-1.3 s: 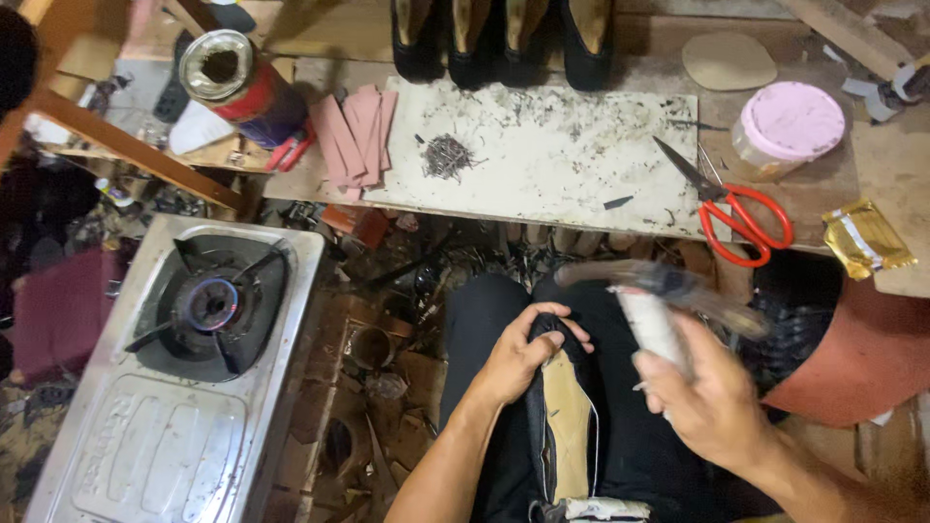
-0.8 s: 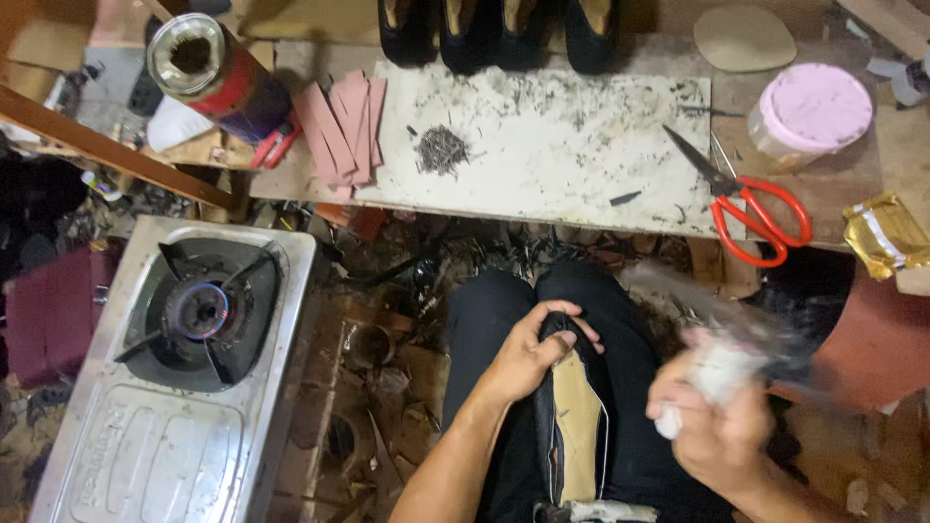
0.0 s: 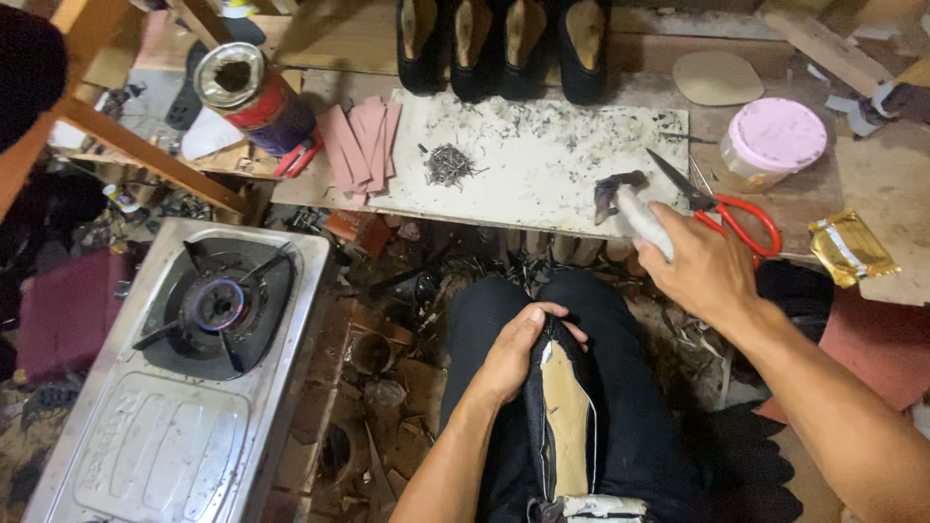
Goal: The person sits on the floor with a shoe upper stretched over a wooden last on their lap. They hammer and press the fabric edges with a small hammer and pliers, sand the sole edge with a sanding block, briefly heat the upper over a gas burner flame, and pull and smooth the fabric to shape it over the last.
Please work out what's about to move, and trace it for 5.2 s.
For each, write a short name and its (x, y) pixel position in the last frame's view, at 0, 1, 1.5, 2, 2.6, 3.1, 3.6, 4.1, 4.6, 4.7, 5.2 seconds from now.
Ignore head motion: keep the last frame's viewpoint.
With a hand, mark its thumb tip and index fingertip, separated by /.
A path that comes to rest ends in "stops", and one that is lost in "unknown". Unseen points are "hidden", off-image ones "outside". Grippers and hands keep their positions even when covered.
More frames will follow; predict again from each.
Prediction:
black shoe upper on wooden last: (561, 411) (547, 420) (538, 424) (544, 441) (549, 467) (550, 433) (558, 399) (560, 373) (555, 377) (556, 376) (558, 386)
hammer with white handle: (642, 221) (619, 228) (619, 228) (619, 228) (619, 228) (619, 228) (619, 228) (620, 215) (629, 326) (699, 329) (639, 208)
red-handled scissors: (712, 206) (709, 211) (684, 369) (574, 469) (578, 473) (643, 384) (718, 201) stops
left hand: (538, 307)/(566, 314) (475, 327)/(524, 331) (466, 374)/(504, 350) (492, 421)/(517, 386) (509, 453)/(520, 399) (488, 363)/(523, 346) (549, 303)/(563, 300) (525, 274)/(570, 288) (524, 277)/(567, 294) (524, 279)/(568, 295) (544, 287)/(566, 286)
right hand: (627, 242)/(642, 195) (697, 240)/(724, 202) (649, 372)/(672, 349) (580, 511)/(596, 457) (591, 513)/(601, 471) (631, 410)/(667, 404) (706, 218)/(737, 188) (620, 235)/(623, 192) (619, 347)/(630, 313) (623, 350)/(640, 322) (637, 236)/(643, 191)

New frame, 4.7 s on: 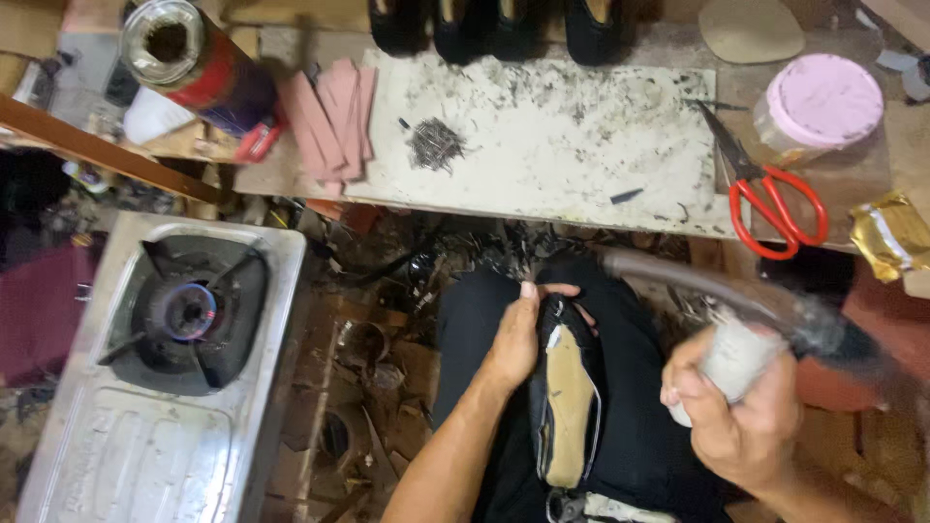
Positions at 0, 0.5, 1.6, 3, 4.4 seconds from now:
black shoe upper on wooden last: (567, 392) (569, 401) (549, 410) (581, 494) (615, 506)
hammer with white handle: (738, 349) (668, 201) (693, 239) stops
pliers with white-wrapped handles: (604, 508) (604, 508) (645, 486) hidden outside
left hand: (529, 282)/(579, 297) (552, 291)/(577, 287) (493, 337)/(516, 316) (532, 377)/(567, 367) (628, 518)/(616, 416)
right hand: (647, 374)/(667, 338) (665, 235)/(675, 181) (680, 509)/(649, 478) outside (630, 493)/(619, 427)

